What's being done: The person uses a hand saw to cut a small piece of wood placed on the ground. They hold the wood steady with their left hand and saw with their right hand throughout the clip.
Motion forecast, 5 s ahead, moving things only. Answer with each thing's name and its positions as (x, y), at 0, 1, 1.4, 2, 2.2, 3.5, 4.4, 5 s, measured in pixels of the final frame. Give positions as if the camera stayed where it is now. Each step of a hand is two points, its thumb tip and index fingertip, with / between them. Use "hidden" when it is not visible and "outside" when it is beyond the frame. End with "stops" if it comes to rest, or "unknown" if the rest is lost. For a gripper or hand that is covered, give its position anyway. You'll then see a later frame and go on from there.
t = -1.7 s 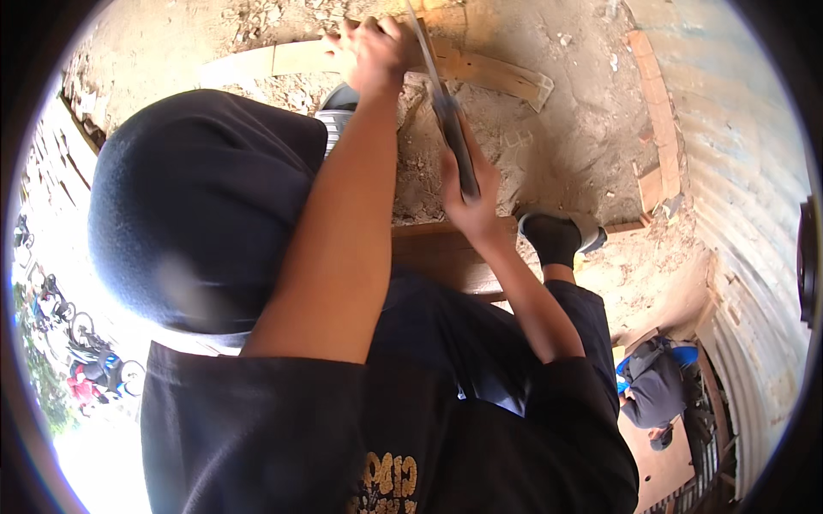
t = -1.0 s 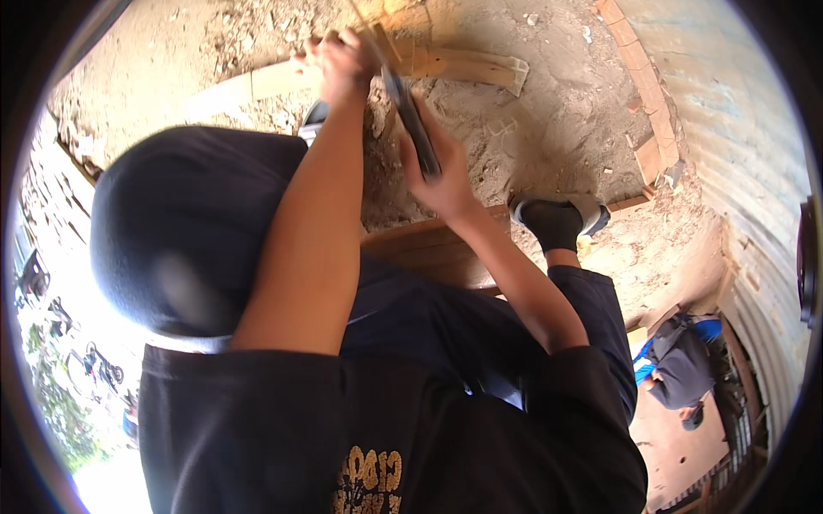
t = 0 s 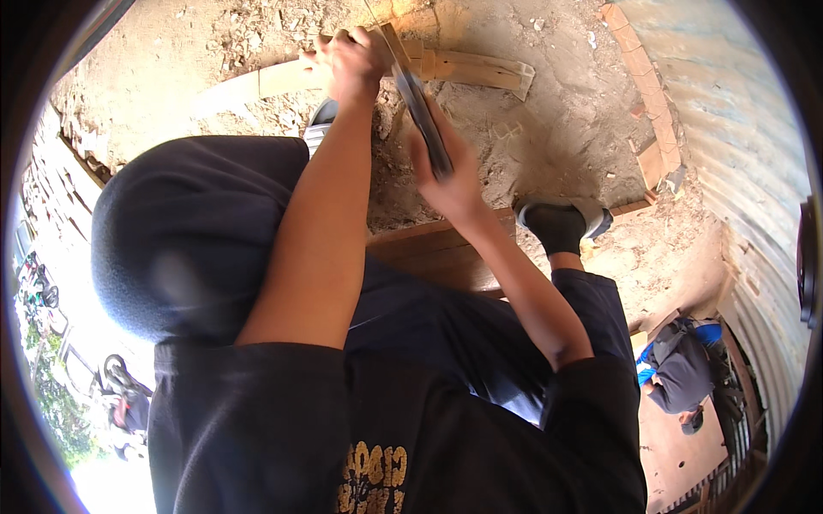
hand saw with dark handle: (396, 67) (396, 61) (412, 69) (399, 54) (394, 46) (395, 43) (397, 112) (394, 92)
small wooden block: (375, 51) (351, 47) (368, 44) (379, 35) (382, 38) (389, 38) (391, 41) (390, 47)
left hand: (357, 33)/(346, 40) (336, 31)/(329, 43) (361, 35)/(346, 32) (380, 22)/(366, 17) (385, 17)/(366, 25) (385, 17)/(363, 31) (380, 10)/(363, 27) (376, 13)/(359, 30)
right hand: (409, 141)/(425, 93) (396, 134)/(417, 94) (424, 131)/(434, 98) (403, 122)/(415, 91) (387, 103)/(399, 78) (389, 121)/(396, 97) (393, 184)/(408, 153) (385, 166)/(399, 134)

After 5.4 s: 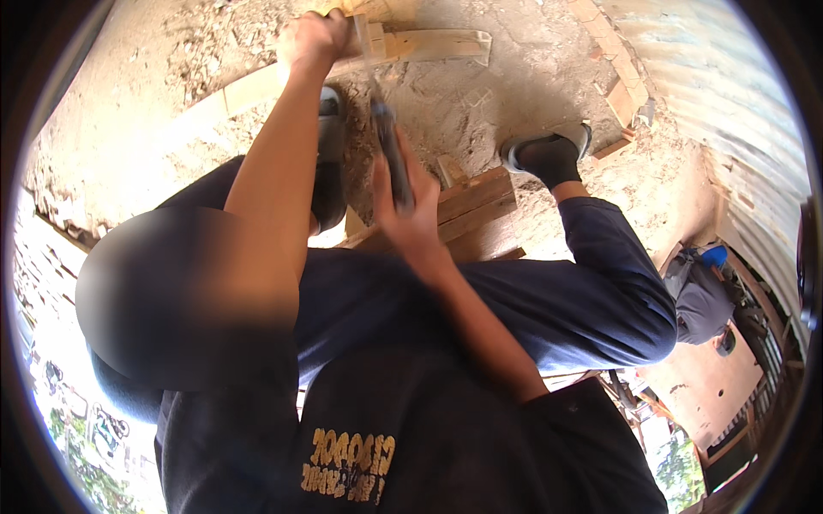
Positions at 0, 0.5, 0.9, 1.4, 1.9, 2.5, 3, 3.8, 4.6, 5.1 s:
hand saw with dark handle: (375, 90) (370, 43) (373, 34) (368, 85) (371, 57) (376, 87) (368, 51) (360, 23) (370, 58) (373, 70)
left hand: (330, 13)/(308, 29) (334, 12)/(316, 28) (341, 15)/(326, 25) (333, 11)/(315, 30) (347, 17)/(326, 26) (339, 29)/(323, 30) (334, 15)/(317, 30) (335, 18)/(312, 32) (329, 17)/(304, 29) (335, 21)/(309, 28)
right hand: (379, 144)/(377, 128) (369, 95)/(378, 70) (364, 74)/(368, 58) (376, 131)/(375, 124) (379, 110)/(379, 102) (382, 143)/(391, 112) (365, 109)/(378, 80) (356, 91)/(375, 64) (367, 119)/(381, 86) (373, 138)/(387, 104)

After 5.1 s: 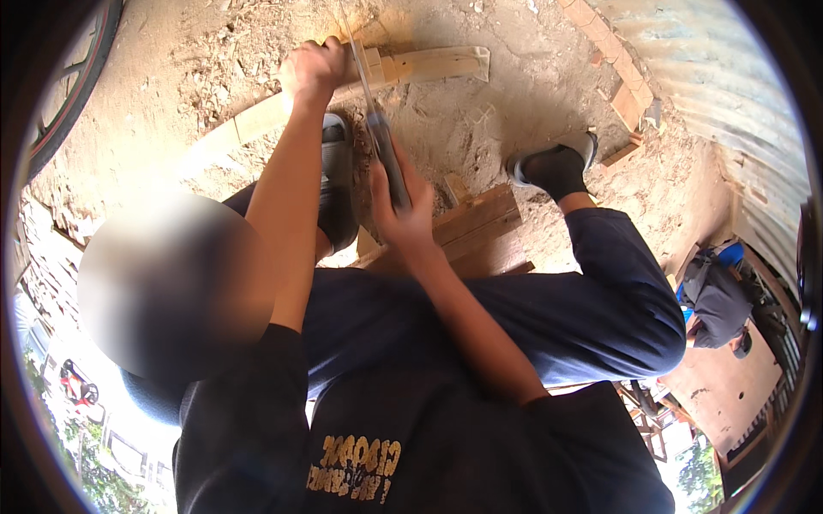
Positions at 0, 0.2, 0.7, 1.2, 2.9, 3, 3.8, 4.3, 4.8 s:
hand saw with dark handle: (369, 100) (360, 73) (373, 110) (357, 54) (363, 69) (361, 56) (355, 64) (372, 122) (362, 60)
left hand: (334, 48)/(311, 56) (333, 49)/(313, 59) (331, 40)/(311, 56) (347, 59)/(328, 57) (335, 63)/(319, 55) (335, 65)/(323, 54) (336, 62)/(324, 54) (324, 60)/(311, 55) (334, 48)/(316, 48)
right hand: (373, 167)/(385, 132) (365, 141)/(376, 110) (374, 165)/(375, 148) (358, 101)/(361, 80) (373, 156)/(384, 125) (365, 122)/(377, 96) (357, 117)/(367, 87) (380, 185)/(391, 147) (355, 122)/(376, 94)

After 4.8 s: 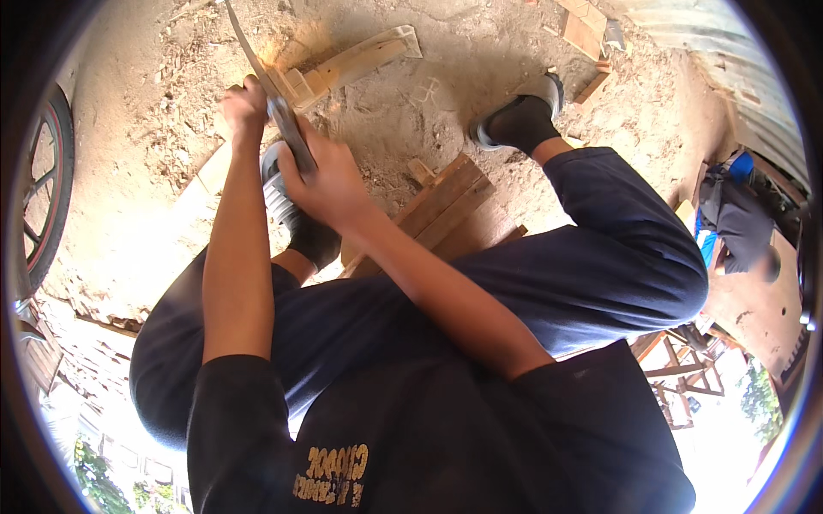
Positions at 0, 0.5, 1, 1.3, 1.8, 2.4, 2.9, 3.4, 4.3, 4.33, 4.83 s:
hand saw with dark handle: (270, 90) (284, 119) (300, 141) (308, 150) (280, 101) (307, 143) (276, 86) (308, 151) (275, 98) (274, 96) (279, 75)
small wooden block: (267, 98) (276, 97) (285, 89) (285, 88) (286, 87) (286, 89) (288, 82) (285, 91) (254, 122) (254, 122) (262, 108)
left hand: (261, 81)/(247, 86) (250, 81)/(237, 96) (266, 89)/(248, 92) (257, 79)/(247, 89) (263, 81)/(255, 89) (255, 79)/(251, 87) (268, 73)/(258, 86) (260, 85)/(256, 82) outside outside (262, 163)/(252, 136)
right hand: (284, 149)/(297, 114) (309, 177)/(316, 143) (333, 198)/(330, 165) (339, 207)/(338, 172) (309, 157)/(309, 128) (329, 181)/(326, 155) (301, 134)/(298, 110) (327, 188)/(324, 154) (297, 141)/(300, 116) (297, 139)/(300, 114) (301, 108)/(296, 106)

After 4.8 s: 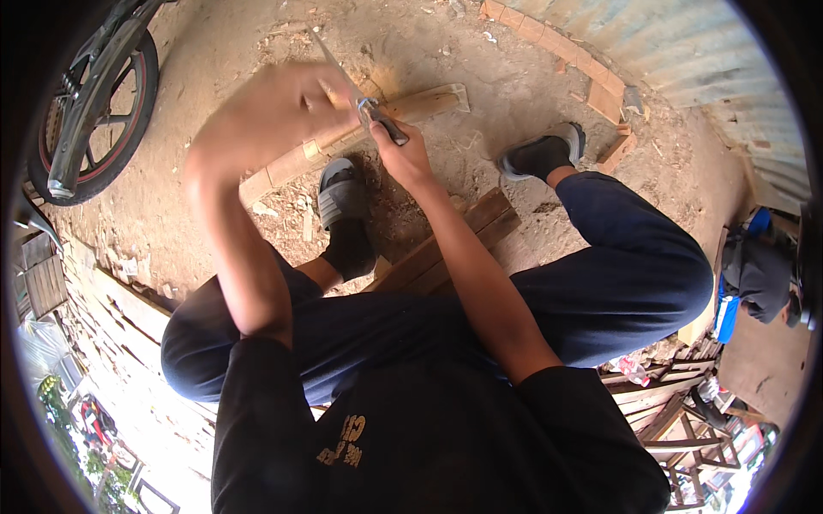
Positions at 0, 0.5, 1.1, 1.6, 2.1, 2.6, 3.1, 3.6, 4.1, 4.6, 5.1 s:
hand saw with dark handle: (359, 98) (366, 101) (466, 21) (423, 40) (406, 49) (377, 84) (390, 137) (396, 164) (400, 169) (413, 186) (414, 199)
small wooden block: (339, 123) (343, 120) (344, 92) (347, 106) (349, 110) (350, 113) (351, 105) stops
left hand: (350, 126)/(344, 113) (352, 140)/(337, 100) (344, 114)/(336, 86) (351, 125)/(333, 89) (357, 127)/(341, 94) (360, 120)/(340, 104) (371, 117)/(339, 102) stops
right hand: (371, 128)/(367, 127) (387, 119)/(382, 128) (518, 52)/(498, 80) (457, 65)/(445, 81) (437, 70)/(425, 86) (402, 115)/(395, 106) (419, 189)/(416, 172) (428, 227)/(434, 195) (435, 245)/(441, 211) (449, 263)/(456, 224) (441, 274)/(451, 233)

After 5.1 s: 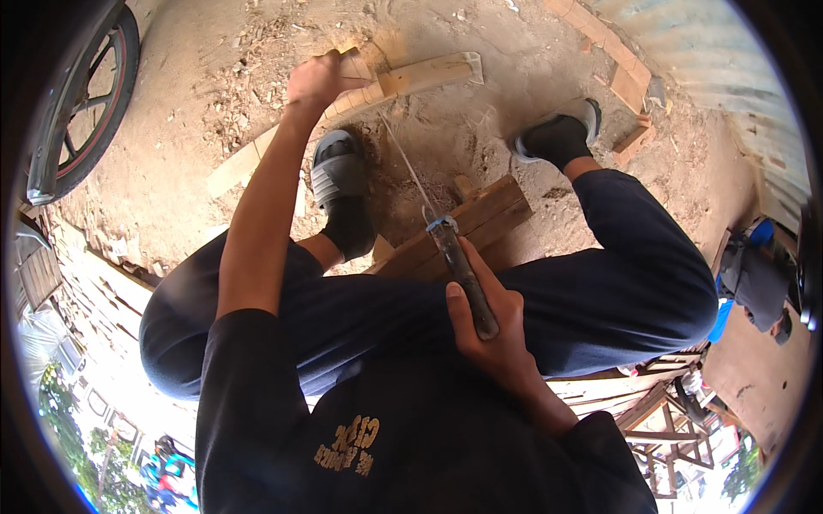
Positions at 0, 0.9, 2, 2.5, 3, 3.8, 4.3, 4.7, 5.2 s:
hand saw with dark handle: (423, 195) (405, 150) (413, 168) (395, 129) (396, 147) (387, 126) (388, 127) (382, 124) (377, 119)
small wooden block: (345, 71) (347, 78) (348, 81) stops
left hand: (370, 85)/(333, 62) (372, 93)/(338, 73) (372, 93)/(337, 75) (375, 95)/(340, 77) (373, 98)/(340, 80) (359, 100)/(344, 79) (365, 101)/(347, 77) stops
right hand: (449, 283)/(462, 236) (436, 236)/(447, 194) (442, 243)/(450, 201) (430, 213)/(433, 180) (416, 206)/(420, 174) (410, 185)/(412, 159) (408, 193)/(417, 158) (405, 191)/(414, 157) (398, 187)/(403, 157)

